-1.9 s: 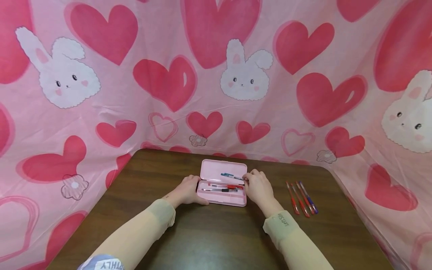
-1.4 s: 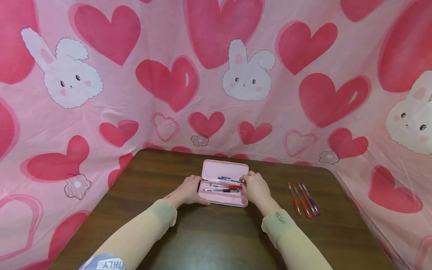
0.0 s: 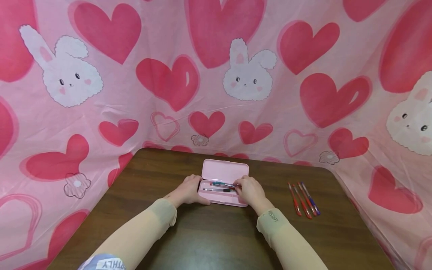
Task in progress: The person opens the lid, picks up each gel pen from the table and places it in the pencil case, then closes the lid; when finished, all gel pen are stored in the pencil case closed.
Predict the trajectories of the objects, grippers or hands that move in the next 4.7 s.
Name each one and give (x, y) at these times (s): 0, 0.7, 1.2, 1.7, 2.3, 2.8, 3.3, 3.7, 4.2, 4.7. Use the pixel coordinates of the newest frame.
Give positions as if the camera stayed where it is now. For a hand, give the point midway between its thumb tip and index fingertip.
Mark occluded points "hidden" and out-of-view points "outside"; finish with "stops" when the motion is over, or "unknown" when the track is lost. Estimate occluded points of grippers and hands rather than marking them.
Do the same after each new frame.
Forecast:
right hand: (235, 190) (236, 190) (246, 186) (268, 182) (297, 188) (307, 193) (313, 199) (314, 204) (314, 208) (315, 209)

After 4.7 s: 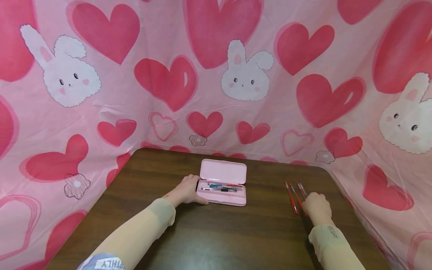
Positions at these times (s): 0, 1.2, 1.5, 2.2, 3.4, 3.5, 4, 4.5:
blue gel pen: (306, 195) (297, 189) (293, 186) (281, 182) (262, 177) (260, 177) (252, 177) (244, 177)
right hand: (311, 207) (302, 195) (298, 192) (288, 188) (269, 184) (268, 184) (261, 182) (252, 183)

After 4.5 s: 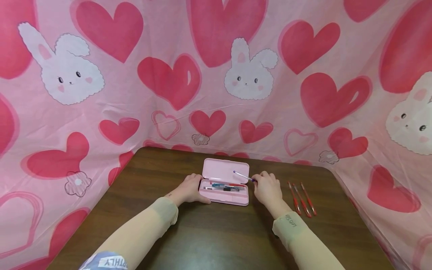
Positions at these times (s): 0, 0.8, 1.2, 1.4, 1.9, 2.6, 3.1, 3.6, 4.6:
blue gel pen: (246, 177) (236, 180) (232, 182) (231, 183) (229, 184) (226, 187) stops
right hand: (254, 182) (243, 186) (240, 187) (239, 188) (236, 189) (233, 191) (237, 188) (248, 184) (268, 181)

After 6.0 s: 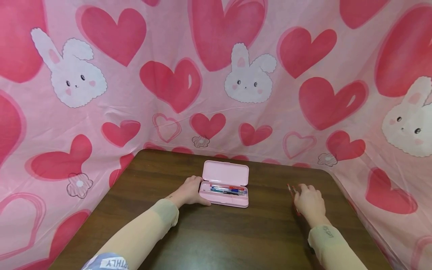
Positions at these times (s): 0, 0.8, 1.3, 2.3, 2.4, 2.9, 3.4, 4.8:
red gel pen: (307, 200) (307, 200) (307, 199) (305, 197) (304, 196) (296, 191) (280, 186) (240, 183)
right hand: (300, 192) (311, 197) (313, 201) (309, 203) (308, 202) (300, 197) (285, 193) (248, 188)

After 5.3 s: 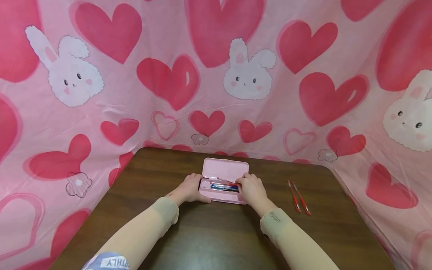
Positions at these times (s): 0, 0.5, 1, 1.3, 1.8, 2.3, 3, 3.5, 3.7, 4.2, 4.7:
red gel pen: (231, 182) (225, 183) (222, 183) stops
right hand: (236, 187) (229, 188) (228, 189) (227, 191) (228, 187) (236, 183) (259, 180) (275, 182) (281, 182) (294, 187) (301, 189)

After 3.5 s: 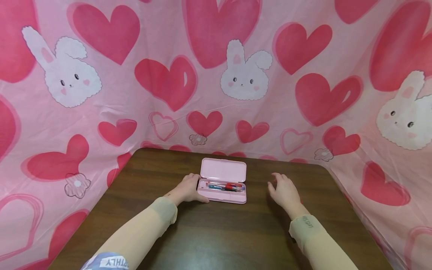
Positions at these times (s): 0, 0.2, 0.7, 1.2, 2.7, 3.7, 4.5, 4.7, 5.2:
red gel pen: hidden hidden hidden hidden (298, 195) (284, 184) (264, 176) (260, 174) (249, 172)
right hand: (272, 181) (278, 182) (291, 186) (298, 188) (302, 201) (289, 190) (270, 181) (267, 180) (254, 178)

